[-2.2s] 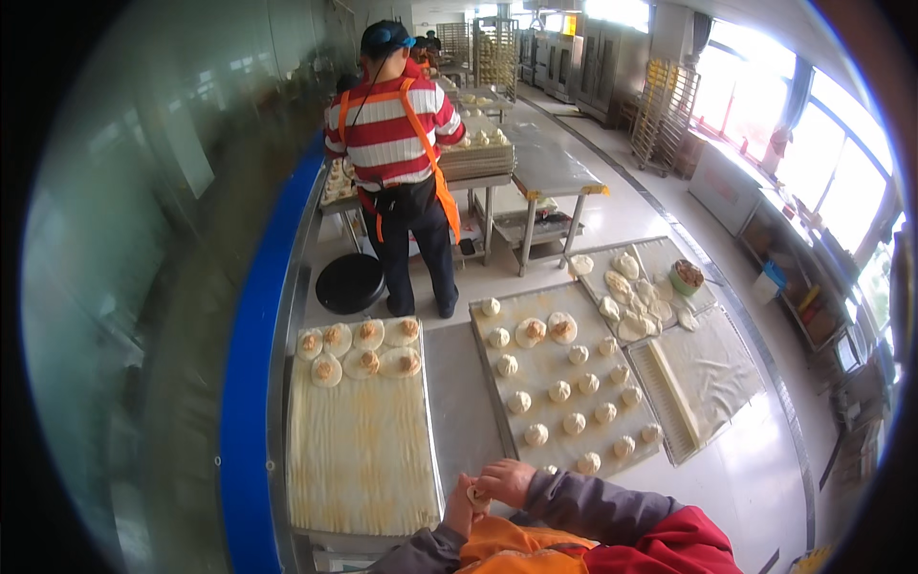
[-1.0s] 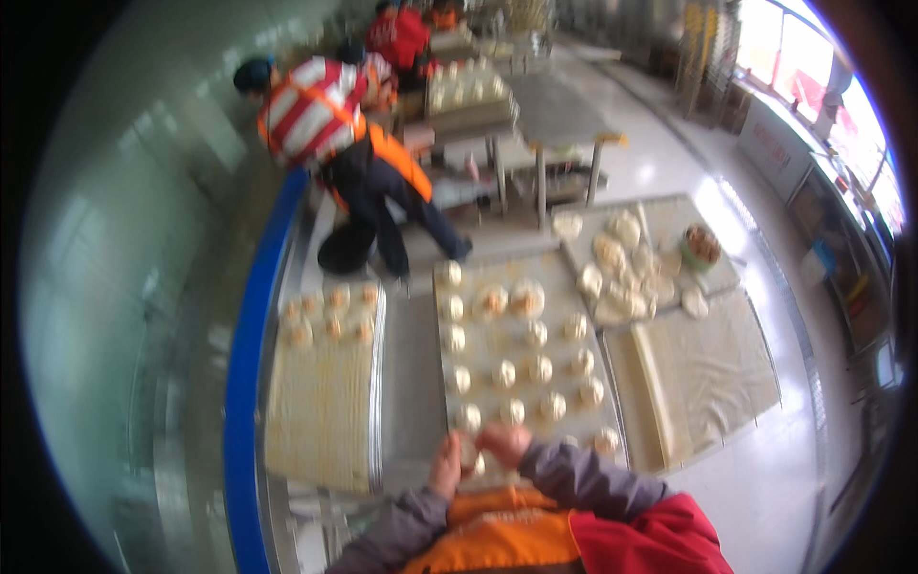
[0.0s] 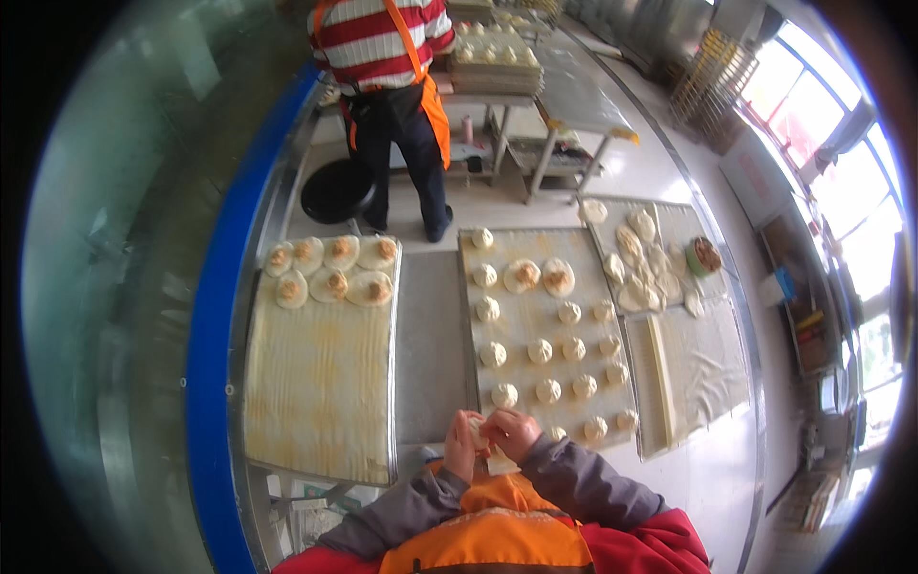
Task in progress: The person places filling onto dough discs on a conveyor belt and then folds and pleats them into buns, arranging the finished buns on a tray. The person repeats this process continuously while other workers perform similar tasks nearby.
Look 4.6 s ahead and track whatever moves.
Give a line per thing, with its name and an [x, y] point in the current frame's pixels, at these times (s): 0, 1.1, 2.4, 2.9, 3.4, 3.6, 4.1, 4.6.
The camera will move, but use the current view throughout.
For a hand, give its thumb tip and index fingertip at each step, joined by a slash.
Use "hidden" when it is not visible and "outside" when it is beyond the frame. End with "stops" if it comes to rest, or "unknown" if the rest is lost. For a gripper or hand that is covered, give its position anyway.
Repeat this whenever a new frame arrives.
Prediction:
pleated white bun: [479, 435] [526, 314] stops
filled dough disc / bun: [522, 274] [521, 276] [509, 392] [491, 420] [486, 446] [487, 439] [490, 449] [488, 458]
left hand: [456, 411]/[482, 417] [523, 276]/[514, 260] [517, 396]/[509, 374] [501, 429]/[492, 408] [493, 447]/[493, 437] [491, 436]/[489, 424] [497, 446]/[498, 441] [494, 451]/[498, 452]
right hand: [483, 431]/[485, 428] [558, 339]/[554, 316] [531, 389]/[524, 382] [505, 420]/[504, 409] [495, 435]/[492, 430] [498, 434]/[493, 423] [497, 444]/[493, 438] [498, 451]/[487, 446]

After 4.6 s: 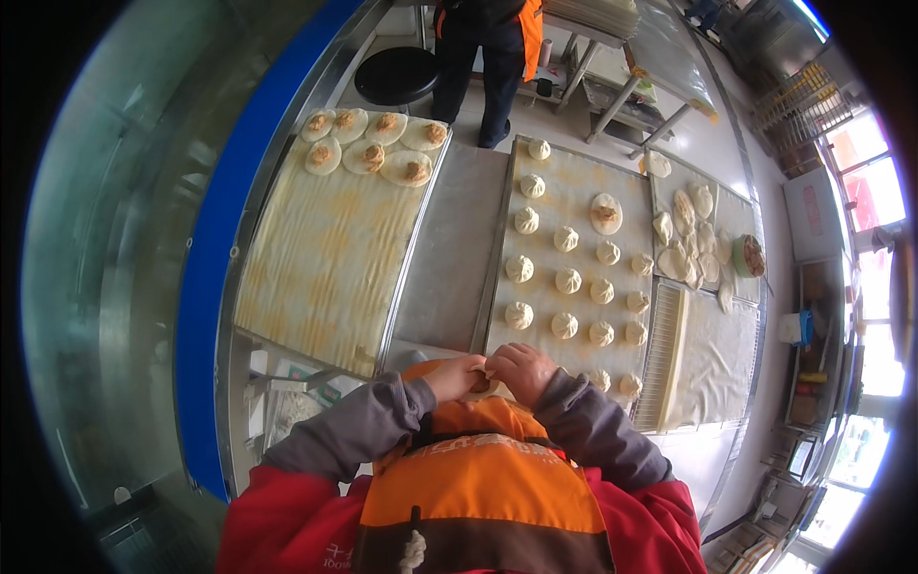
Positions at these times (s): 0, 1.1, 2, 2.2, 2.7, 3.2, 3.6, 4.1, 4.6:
filled dough disc / bun: [485, 377] [492, 363] [481, 360] [478, 366] [483, 368] [477, 369] [468, 375] [464, 388] [480, 372]
left hand: [492, 372]/[496, 374] [488, 365]/[495, 344] [467, 329]/[488, 346] [470, 335]/[490, 352] [475, 344]/[488, 351] [478, 353]/[486, 351] [464, 341]/[480, 370] [475, 347]/[481, 391] [462, 343]/[488, 359]
right hand: [498, 372]/[488, 364] [500, 357]/[501, 344] [486, 361]/[486, 351] [488, 361]/[489, 350] [492, 366]/[497, 359] [495, 367]/[495, 364] [485, 377]/[484, 373] [482, 394]/[478, 387] [491, 377]/[494, 365]

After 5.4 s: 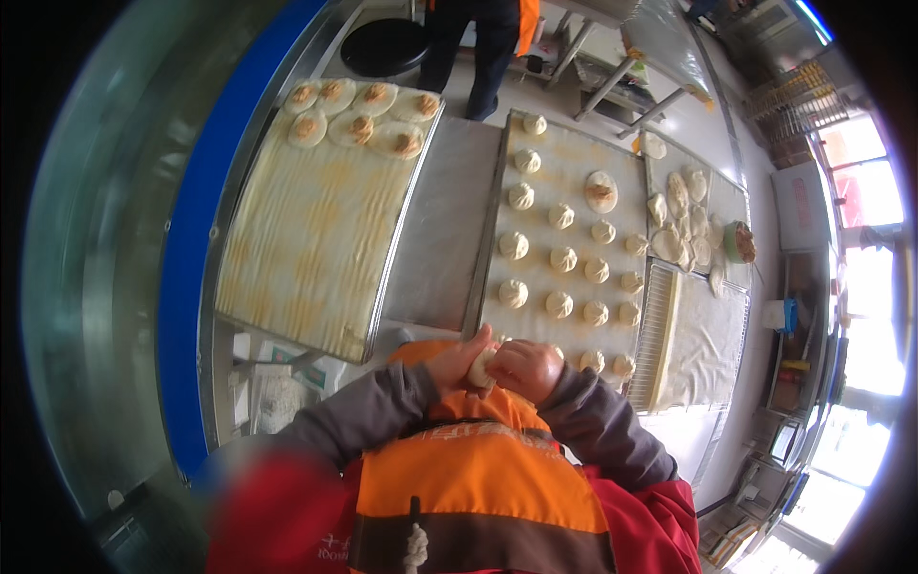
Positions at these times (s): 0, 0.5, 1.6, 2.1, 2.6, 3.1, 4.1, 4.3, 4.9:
filled dough disc / bun: [483, 367] [530, 305] [563, 170] stops
filled dough disc / bun: [601, 191] [601, 191] [587, 199] [611, 196] [601, 250] [539, 328] [520, 373] [516, 374] [497, 382]
left hand: [482, 322]/[499, 364] [508, 271]/[535, 301] [585, 211]/[578, 201] [601, 203]/[594, 179] [579, 226]/[600, 237] [543, 326]/[546, 318] [513, 378]/[513, 362] [511, 376]/[515, 362] [503, 371]/[511, 363]
right hand: [496, 372]/[496, 363] [529, 323]/[533, 286] [596, 194]/[600, 188] [614, 199]/[612, 195] [603, 259]/[598, 245] [554, 333]/[548, 328] [526, 367]/[523, 358] [523, 367]/[519, 357] [509, 371]/[506, 362]

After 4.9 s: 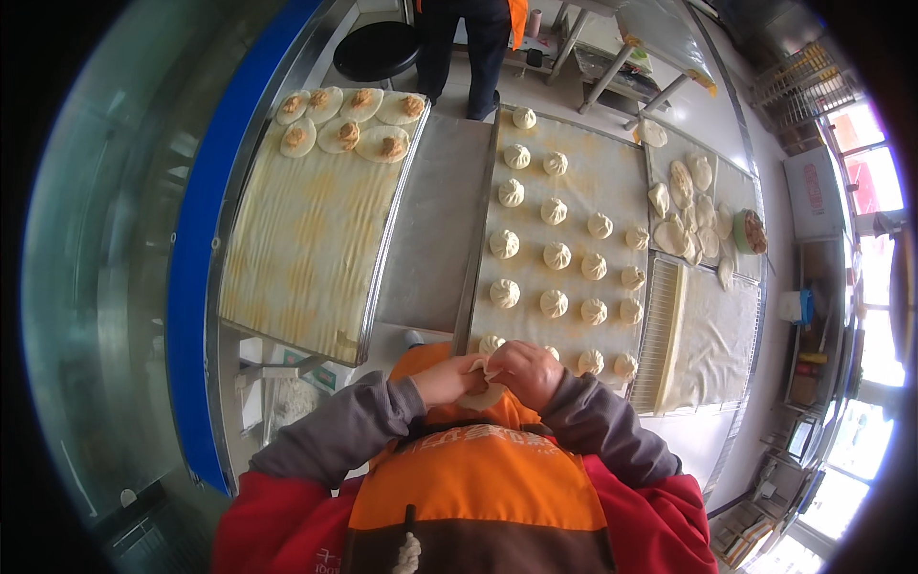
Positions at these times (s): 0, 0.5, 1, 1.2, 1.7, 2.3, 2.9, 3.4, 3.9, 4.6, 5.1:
filled dough disc / bun: [482, 385] [483, 376] [479, 366] [484, 361] [475, 360] [474, 355] [469, 355] [470, 358] [458, 363] [466, 350] [488, 352]
left hand: [491, 373]/[501, 365] [488, 369]/[499, 356] [484, 358]/[494, 340] [478, 350]/[490, 343] [467, 319]/[483, 337] [469, 322]/[489, 334] [459, 330]/[484, 336] [468, 346]/[471, 332] [441, 320]/[469, 354] [443, 316]/[473, 335] [481, 309]/[505, 340]
right hand: [496, 373]/[492, 364] [493, 369]/[492, 360] [495, 358]/[490, 349] [496, 353]/[490, 345] [488, 357]/[485, 345] [488, 350]/[488, 340] [493, 349]/[489, 342] [484, 345]/[483, 339] [476, 360]/[476, 353] [482, 349]/[482, 341] [502, 358]/[495, 347]

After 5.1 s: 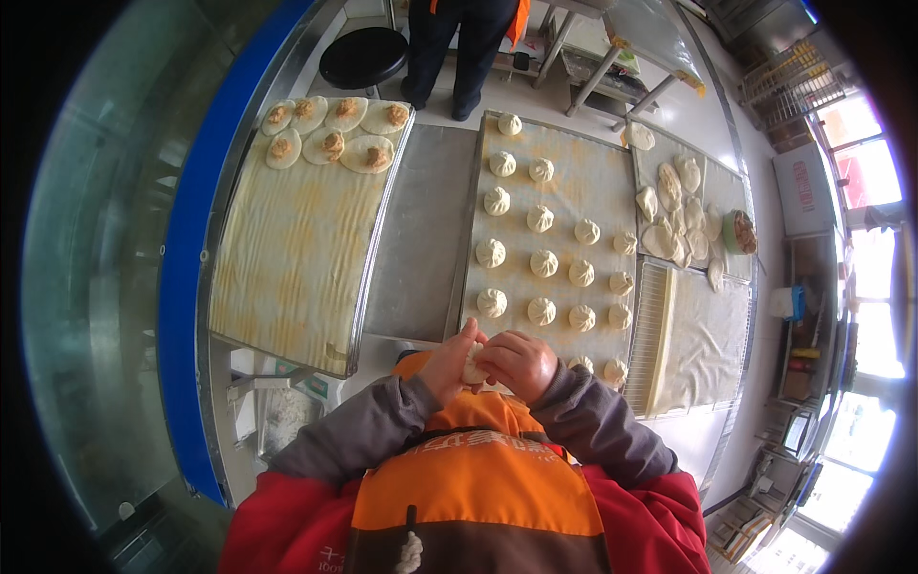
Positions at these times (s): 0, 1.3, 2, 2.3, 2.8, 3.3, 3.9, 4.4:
filled dough disc / bun: [475, 364] [581, 187] stops
dough disc with filling: hidden hidden [295, 10] [295, 10] [295, 10] [295, 10] [262, 157] [212, 212]
dough disc with filling: hidden hidden hidden [240, 5] [240, 5] [240, 5] [240, 5] [199, 126]
left hand: [468, 320]/[493, 351] [408, 306]/[434, 308] [254, 243]/[264, 241] [276, 161]/[276, 160] [242, 146]/[245, 145] [227, 133]/[229, 135] [236, 141]/[230, 145] [210, 214]/[206, 202]
right hand: [490, 369]/[482, 359] [571, 199]/[581, 173] [530, 196]/[527, 174] [413, 264]/[408, 251] [322, 270]/[325, 264] [317, 275]/[318, 265] [266, 74]/[272, 76] [233, 127]/[243, 113]

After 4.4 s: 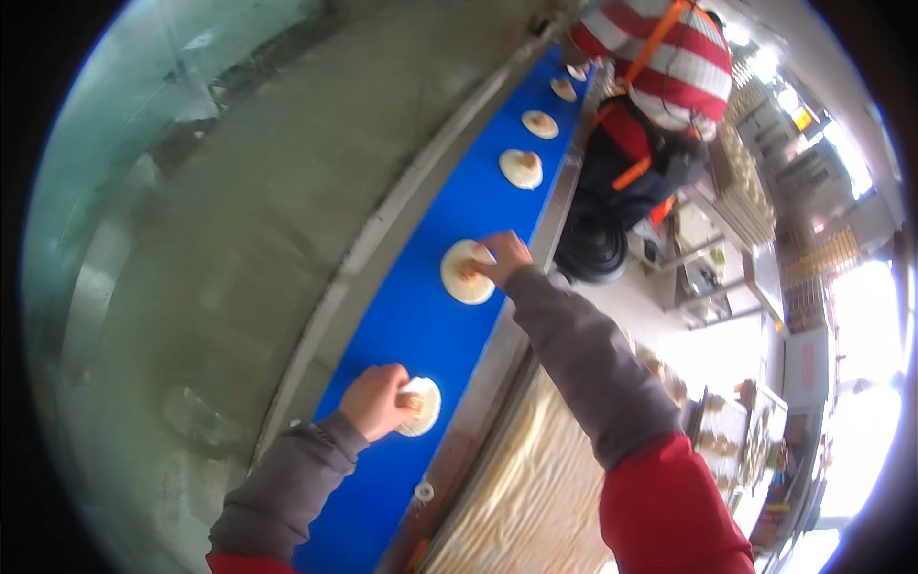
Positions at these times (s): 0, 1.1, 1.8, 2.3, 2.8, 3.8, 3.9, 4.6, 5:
dough disc with filling: [416, 406] [554, 370] [554, 378] stops
dough disc with filling: [468, 271] [601, 451] [522, 455] [522, 455] [522, 455] [522, 455] [522, 455] [521, 446] [532, 440]
dough disc with filling: [521, 168] [521, 168] [379, 447] [346, 532] outside [619, 493] stops
dough disc with filling: [539, 123] [539, 123] [420, 340] [372, 444] [535, 511] [623, 448] stops
dough disc with filling: [564, 89] [564, 89] [564, 89] [564, 89] [564, 89] [322, 530] [321, 534] outside outside
left hand: [415, 411]/[404, 384] [556, 383]/[558, 348] [387, 448]/[352, 419] [340, 531]/[321, 514] [427, 573]/[418, 545] [324, 551]/[294, 539] [321, 551]/[291, 539] outside outside
right hand: [463, 267]/[476, 248] [588, 445]/[586, 433] [420, 339]/[449, 298] [369, 460]/[365, 419] [517, 522]/[505, 484] [626, 445]/[633, 427] [623, 449]/[629, 434] [517, 435]/[532, 408] [518, 433]/[533, 407]

